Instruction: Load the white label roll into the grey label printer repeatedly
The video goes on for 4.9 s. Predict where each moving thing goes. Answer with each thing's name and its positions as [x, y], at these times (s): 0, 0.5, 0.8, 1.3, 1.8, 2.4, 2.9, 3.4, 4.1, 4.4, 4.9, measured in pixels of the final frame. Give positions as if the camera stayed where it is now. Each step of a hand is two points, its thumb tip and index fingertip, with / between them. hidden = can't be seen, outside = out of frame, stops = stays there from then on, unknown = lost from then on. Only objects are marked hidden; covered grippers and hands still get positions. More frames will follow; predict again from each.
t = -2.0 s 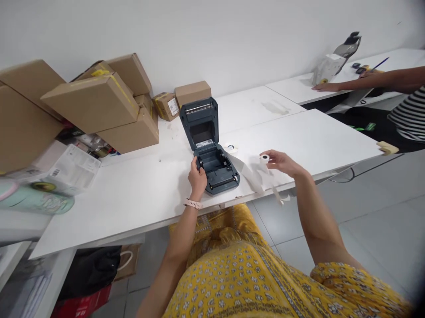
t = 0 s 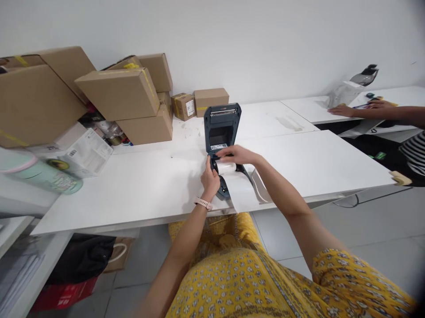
grey label printer: [221, 146] [223, 154] [224, 154] [229, 156] [233, 175] [232, 174] [229, 169] [228, 170] [226, 167] stops
left hand: [213, 171]/[208, 156] [213, 171]/[221, 164] [222, 168]/[228, 162] [252, 195]/[240, 176] [252, 233]/[246, 210] [212, 194]/[209, 186] [219, 185]/[211, 171] [222, 189]/[213, 173] [216, 179]/[209, 166] [217, 197]/[217, 202] [233, 199]/[227, 213]
right hand: [218, 161]/[216, 157] [230, 88]/[221, 102] [239, 104]/[225, 110] [245, 118]/[228, 118] [248, 185]/[237, 173] [246, 193]/[236, 181] [241, 194]/[238, 181] [241, 190]/[238, 181] [241, 186]/[231, 179] [242, 182]/[231, 177] [242, 180]/[229, 174]

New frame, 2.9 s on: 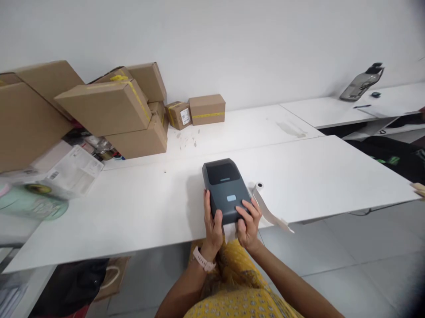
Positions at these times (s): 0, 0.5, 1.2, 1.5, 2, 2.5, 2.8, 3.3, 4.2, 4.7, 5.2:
grey label printer: [227, 191] [226, 191] [223, 190] [222, 191] [223, 189] [222, 190] [221, 188] [222, 188] [223, 187] [220, 169] [219, 168]
left hand: [216, 211]/[207, 193] [220, 213]/[210, 194] [211, 206]/[205, 187] [214, 226]/[214, 229] [232, 231]/[226, 246] [230, 231]/[227, 241] [227, 228]/[222, 240] [206, 219]/[208, 216] [205, 213]/[201, 193] [210, 182]/[204, 170] [208, 188]/[204, 169]
right hand: [242, 221]/[237, 209] [242, 217]/[237, 206] [241, 215]/[229, 205] [241, 211]/[229, 202] [242, 208]/[227, 198] [235, 206]/[226, 198] [226, 202]/[223, 199] [232, 209]/[230, 196] [253, 210]/[248, 189] [232, 137]/[241, 118] [233, 155]/[233, 142]

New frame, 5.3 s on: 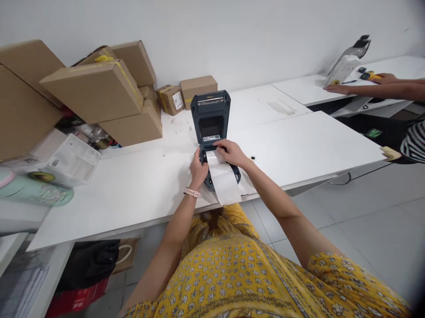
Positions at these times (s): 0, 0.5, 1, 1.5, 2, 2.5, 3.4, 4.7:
large white label roll: [215, 157] [216, 158] [244, 137] [238, 146] stops
small white label roll: [252, 160] [252, 160] [252, 160] [252, 160] [257, 155] [215, 161] stops
left hand: [205, 164]/[200, 147] [204, 165]/[197, 148] [204, 165]/[198, 148] [204, 165]/[200, 149] [204, 166]/[197, 151] [204, 166]/[198, 151] [206, 166]/[200, 152] [223, 177]/[204, 164]
right hand: [219, 146]/[213, 141] [219, 165]/[204, 150] [243, 144]/[240, 124] [248, 150]/[245, 139] [258, 154]/[252, 150] [217, 164]/[208, 159] [219, 183]/[212, 175] [236, 118]/[225, 109]

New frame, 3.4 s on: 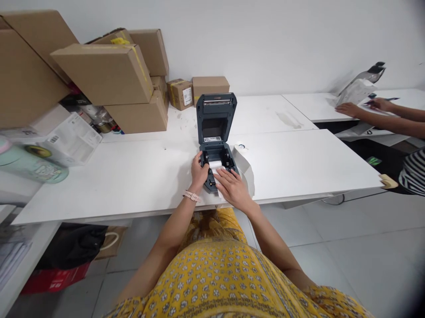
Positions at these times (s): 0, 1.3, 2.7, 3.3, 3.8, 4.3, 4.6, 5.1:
grey label printer: [215, 146] [217, 145] [221, 162] stops
left hand: [206, 165]/[202, 151] [222, 180]/[205, 163] [213, 195]/[214, 201] [233, 191]/[231, 204] [222, 204]/[221, 205] [214, 195]/[214, 200] [229, 191]/[230, 198] [218, 196]/[219, 206]
right hand: [217, 184]/[211, 176] [246, 122]/[236, 112] [244, 175]/[228, 172] [238, 174]/[225, 171] [226, 174]/[222, 172] [230, 174]/[222, 171] [232, 174]/[223, 168] [225, 173]/[220, 170]

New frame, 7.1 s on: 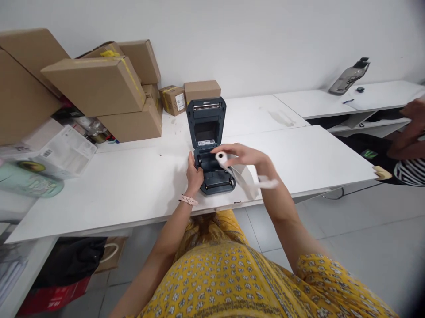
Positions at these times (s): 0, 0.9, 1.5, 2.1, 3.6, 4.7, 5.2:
grey label printer: [209, 151] [209, 151] [211, 152] [210, 149] [210, 148] [214, 163] [212, 165]
large white label roll: [236, 151] [236, 151] [238, 139] [210, 162] stops
small white label roll: [222, 159] [246, 163] stops
left hand: [201, 169]/[190, 151] [201, 168]/[191, 151] [201, 168]/[192, 151] [201, 170]/[191, 152] [213, 175]/[195, 159] [220, 189]/[198, 176] unknown
right hand: [225, 165]/[214, 154] [248, 156]/[249, 144] [234, 143]/[235, 130] [206, 172]/[199, 158] [228, 151]/[224, 140] [223, 169]/[214, 163] [200, 162]/[197, 151]

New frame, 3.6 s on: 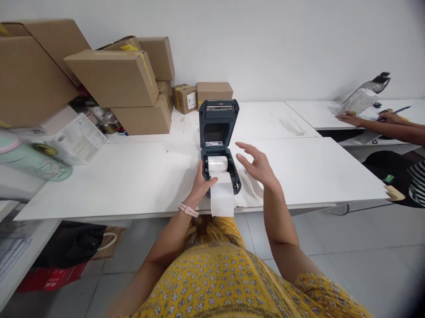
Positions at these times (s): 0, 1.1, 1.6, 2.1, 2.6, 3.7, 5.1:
grey label printer: [218, 149] [221, 165] [219, 166] [219, 166] [219, 167] [221, 165] [216, 150]
left hand: [218, 176]/[202, 159] [224, 191]/[203, 175] unknown
right hand: [237, 154]/[234, 142] [231, 172]/[221, 164] [208, 162]/[205, 151] [212, 159]/[212, 142] [218, 154]/[219, 143] [223, 171]/[224, 147] [233, 99]/[231, 97]

